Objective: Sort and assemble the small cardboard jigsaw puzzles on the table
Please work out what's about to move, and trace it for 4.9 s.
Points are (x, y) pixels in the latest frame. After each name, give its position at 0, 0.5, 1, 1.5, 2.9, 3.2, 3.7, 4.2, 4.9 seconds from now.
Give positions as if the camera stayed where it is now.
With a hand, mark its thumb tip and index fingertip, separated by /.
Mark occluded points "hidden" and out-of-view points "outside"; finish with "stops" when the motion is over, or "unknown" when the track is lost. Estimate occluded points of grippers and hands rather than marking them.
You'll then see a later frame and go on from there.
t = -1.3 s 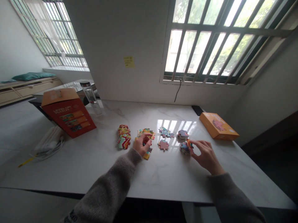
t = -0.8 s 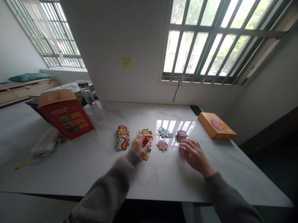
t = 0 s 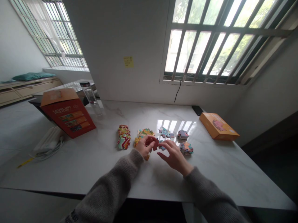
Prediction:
pink puzzle piece: (155, 144) (173, 140) (186, 145) stops
left hand: (156, 142)/(155, 138) (156, 143)/(157, 140) (161, 148)/(161, 143) (164, 150)/(165, 143) (163, 148)/(164, 143) (161, 144)/(161, 141) (161, 148)/(164, 142) (159, 153)/(159, 146) (164, 148)/(163, 139)
right hand: (159, 152)/(158, 146) (176, 146)/(174, 141) (190, 149)/(188, 146) (187, 148)/(184, 144) (188, 135)/(185, 132) (187, 135)/(185, 131) (174, 140)/(170, 134) (165, 151)/(161, 145) (170, 139)/(168, 138)

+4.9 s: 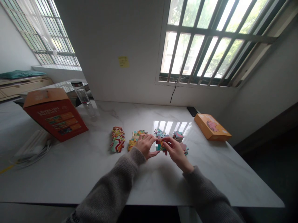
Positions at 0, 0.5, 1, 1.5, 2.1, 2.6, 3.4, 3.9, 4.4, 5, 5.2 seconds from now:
teal and pink puzzle piece: (160, 145) (163, 141) (177, 136) hidden hidden hidden (178, 134) stops
bunch of blue and teal puzzle pieces: (160, 133) (160, 133) (160, 133) (159, 134) (156, 135) (152, 136) (148, 135) (143, 138) stops
green multicolored puzzle piece: hidden hidden hidden hidden hidden hidden (159, 134) (153, 133) (152, 135) (150, 140) (151, 139)
left hand: (158, 150)/(157, 141) (158, 150)/(156, 137) (157, 146)/(157, 138) (150, 139)/(150, 135) (150, 140)/(151, 136) (151, 139)/(150, 135) (147, 135)/(146, 136) (145, 135)/(143, 135) (148, 140)/(147, 137) stops
right hand: (164, 141)/(162, 140) (168, 144)/(164, 139) (181, 137)/(179, 136) (164, 136)/(158, 132) (159, 139)/(156, 133) (156, 137)/(155, 137) (160, 138)/(161, 136) (155, 133)/(153, 134) (155, 135)/(155, 138) (152, 145)/(149, 139) (154, 143)/(151, 137)

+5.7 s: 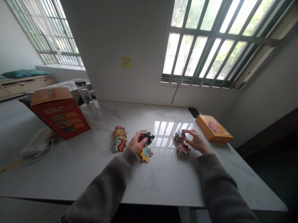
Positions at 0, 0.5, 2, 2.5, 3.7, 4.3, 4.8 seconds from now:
bunch of blue and teal puzzle pieces: (148, 138) (150, 140) (152, 143) (155, 146) (156, 145) stops
light blue puzzle piece: hidden hidden hidden hidden (158, 144) (181, 135) (180, 135)
left hand: (150, 138)/(147, 135) (152, 141)/(149, 138) (153, 142)/(151, 141) (156, 143)/(155, 144) (156, 149)/(156, 138) stops
right hand: (185, 138)/(183, 134) (177, 136)/(174, 132) (190, 153)/(187, 150) (158, 147)/(156, 140) (162, 149)/(160, 145) (186, 137)/(183, 132) (185, 136)/(181, 133)

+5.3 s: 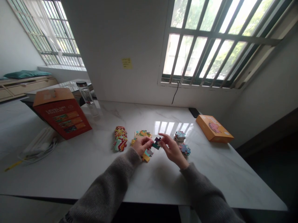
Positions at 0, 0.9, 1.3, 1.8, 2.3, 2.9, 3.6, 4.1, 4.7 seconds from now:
stack of blue and pink puzzle pieces: (185, 151) (185, 151) (185, 151) (185, 151) (183, 151) (179, 155) (182, 156) (184, 158) (178, 156)
bunch of blue and teal puzzle pieces: (157, 143) (156, 146) (179, 133) stops
left hand: (155, 141)/(153, 144) (155, 143)/(152, 145) (154, 142)/(154, 141) (155, 144)/(154, 142) (154, 143)/(154, 142) (155, 145)/(155, 144) (182, 163)/(176, 154) (179, 165)/(181, 151) (175, 164)/(176, 145)
right hand: (160, 142)/(159, 135) (158, 152)/(154, 145) (180, 136)/(176, 132) (183, 137)/(180, 135) (184, 146)/(184, 147) (177, 152)/(176, 151) (180, 156)/(179, 153) (183, 163)/(182, 150) (182, 166)/(179, 146)

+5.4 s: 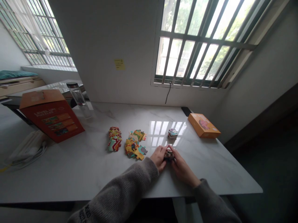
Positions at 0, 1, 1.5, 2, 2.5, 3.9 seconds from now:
stack of blue and pink puzzle pieces: (169, 154) (96, 144) (91, 141) (90, 142) stops
yellow, teal and gray puzzle piece: (141, 152) (141, 152) (141, 152) (141, 152) (141, 152) (141, 142)
left hand: (165, 163)/(170, 146) (95, 142)/(98, 138) (98, 140)/(97, 133) (94, 150)/(98, 143) (116, 145)/(118, 139) (137, 140)/(138, 136)
right hand: (172, 161)/(169, 145) (152, 146)/(153, 135) (152, 146)/(153, 136) (153, 147)/(154, 136) (150, 148)/(148, 141) (146, 148)/(147, 136)

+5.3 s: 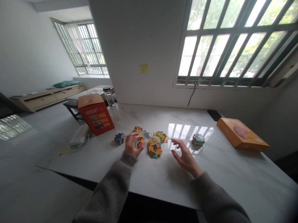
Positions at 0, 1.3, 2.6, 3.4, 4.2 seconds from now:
yellow, teal and gray puzzle piece: (144, 136) (120, 137) (120, 137) (120, 137) hidden
yellow puzzle piece with dark blue patch: (155, 147) (156, 149) (163, 147) (160, 147) (124, 137)
left hand: (143, 141)/(142, 137) (155, 156)/(155, 146) (163, 154)/(161, 141) (164, 156)/(158, 144) (126, 140)/(123, 133)
right hand: (174, 150)/(171, 140) (159, 153)/(160, 144) (167, 147)/(166, 147) (167, 145)/(165, 142) (168, 148)/(165, 143)

